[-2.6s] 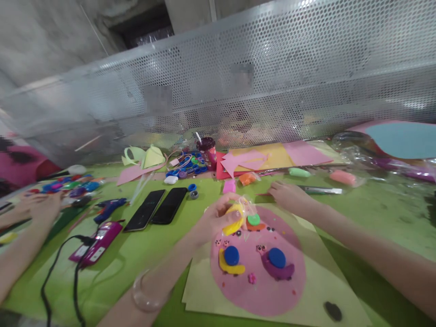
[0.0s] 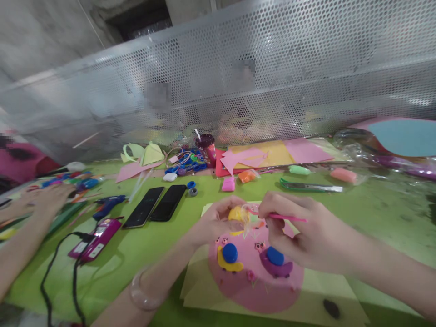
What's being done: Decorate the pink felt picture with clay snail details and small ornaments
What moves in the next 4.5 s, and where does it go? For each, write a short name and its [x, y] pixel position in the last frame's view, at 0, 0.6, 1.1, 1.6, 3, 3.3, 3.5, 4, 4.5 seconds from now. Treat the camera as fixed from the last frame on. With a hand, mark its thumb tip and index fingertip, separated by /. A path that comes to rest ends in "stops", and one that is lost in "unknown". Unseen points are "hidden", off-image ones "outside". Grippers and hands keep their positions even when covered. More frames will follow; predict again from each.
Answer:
bag of yellow clay: [237, 218] [238, 214] [238, 214] [239, 218] [223, 199] [229, 206] [235, 218] [238, 220] [240, 223]
pink sculpting tool: [279, 216] [279, 221] [269, 201] [267, 209] [275, 176] hidden hidden hidden hidden
left hand: [245, 227]/[245, 211] [244, 222]/[247, 206] [242, 214]/[250, 203] [257, 230]/[253, 210] [230, 194]/[233, 191] [233, 195]/[237, 201] [234, 201]/[237, 206] [234, 204]/[240, 208] [238, 209]/[245, 212]
right hand: [276, 221]/[269, 226] [275, 222]/[266, 227] [269, 209]/[261, 211] [262, 214]/[250, 219] [277, 176]/[270, 176] unknown

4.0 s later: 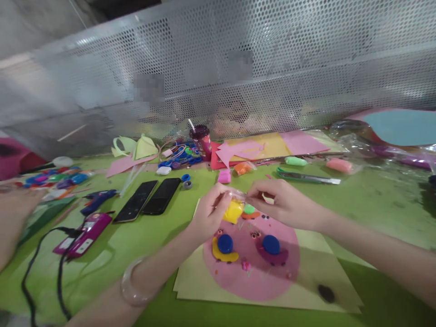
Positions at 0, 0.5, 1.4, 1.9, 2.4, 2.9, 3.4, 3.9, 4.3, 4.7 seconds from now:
bag of yellow clay: [234, 209] [236, 212] [220, 201] [219, 200] [224, 205] [230, 206] [232, 208] [234, 193] [231, 194] [228, 200]
left hand: [230, 193]/[236, 197] [234, 198]/[241, 200] [216, 180]/[217, 188] [218, 179]/[219, 185] [223, 184]/[226, 191] [227, 190]/[232, 196] [232, 195]/[236, 199] [231, 193]/[227, 191] [233, 196]/[238, 198] [229, 195]/[233, 199]
right hand: [253, 199]/[250, 208] [245, 202]/[247, 205] [265, 202]/[252, 207] unknown

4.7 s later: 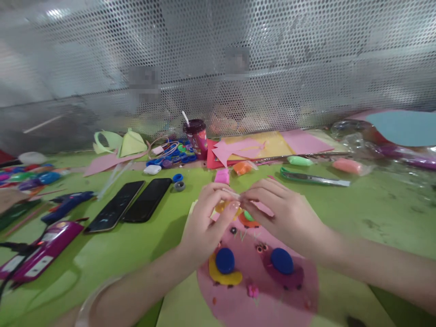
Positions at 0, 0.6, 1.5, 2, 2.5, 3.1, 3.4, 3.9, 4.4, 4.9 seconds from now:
bag of yellow clay: [230, 206] [244, 213] [263, 172] stops
bag of purple clay: [390, 151] [390, 151] [390, 151] hidden hidden [236, 189] [251, 195] [244, 212] [245, 217] [246, 221]
left hand: [232, 200]/[237, 204] [231, 197]/[234, 195] [205, 181]/[207, 178] [214, 180]/[217, 181] [214, 180]/[218, 182] [244, 210]/[250, 223] [247, 213]/[246, 230] [244, 216]/[238, 233] [246, 213]/[245, 231] [242, 219]/[234, 238]
right hand: [247, 202]/[244, 204] [252, 194]/[249, 201] [285, 150]/[288, 154] unknown

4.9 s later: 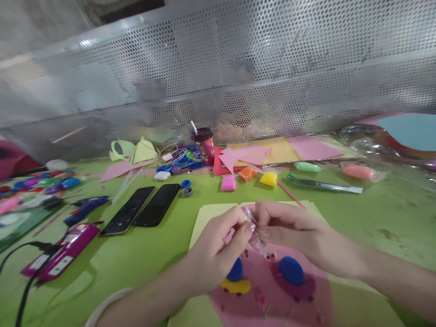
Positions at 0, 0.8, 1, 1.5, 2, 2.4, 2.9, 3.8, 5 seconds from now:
bag of purple clay: [253, 227] [255, 210] [252, 213] [251, 213] [251, 214] [253, 217] [250, 216] [249, 216] [245, 218]
left hand: [249, 225]/[241, 244] [250, 230]/[247, 245] [249, 232]/[244, 244] [243, 237]/[241, 246] [241, 238]/[243, 247] [244, 240]/[249, 253] [247, 242]/[246, 255] [244, 242]/[240, 250] [250, 224]/[248, 197]
right hand: [257, 228]/[270, 238] [263, 234]/[266, 247] [263, 232]/[269, 251] [266, 233]/[268, 248] [267, 233]/[269, 246] [270, 242]/[275, 259] [264, 239]/[270, 258] [260, 235]/[263, 251] [268, 216]/[261, 222]

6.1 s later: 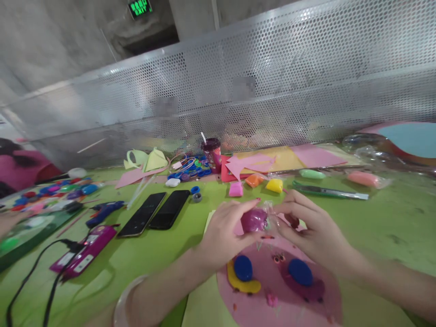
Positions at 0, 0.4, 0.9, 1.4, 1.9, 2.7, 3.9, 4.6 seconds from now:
bag of purple clay: [255, 221] [252, 218] [252, 220] [254, 223] [255, 224] [255, 224] [255, 225] [243, 217]
left hand: [261, 228]/[258, 202] [257, 225]/[254, 200] [257, 226]/[256, 205] [263, 233]/[260, 211] [262, 233]/[260, 212] [262, 232]/[261, 212] [260, 231]/[260, 213] [253, 215]/[255, 210]

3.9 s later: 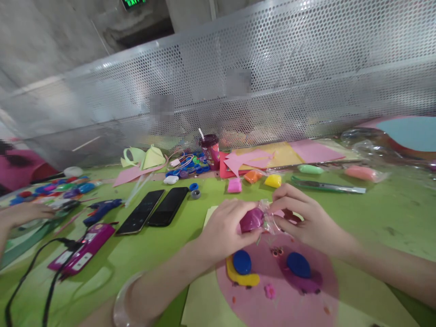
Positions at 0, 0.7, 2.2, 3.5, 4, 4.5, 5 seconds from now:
bag of purple clay: [253, 220] [241, 212] [244, 219] [253, 223] [258, 231] [240, 203] [234, 195]
left hand: [259, 226]/[259, 208] [252, 210]/[253, 205] [245, 202]/[247, 209] [247, 205]/[248, 211] [251, 211]/[253, 214] [235, 188]/[233, 192] [229, 186]/[230, 190]
right hand: [275, 213]/[270, 219] [275, 211]/[269, 213] [266, 220]/[261, 225] [271, 219]/[264, 221] [271, 219]/[266, 220] [274, 192]/[263, 193] [268, 190]/[247, 187]

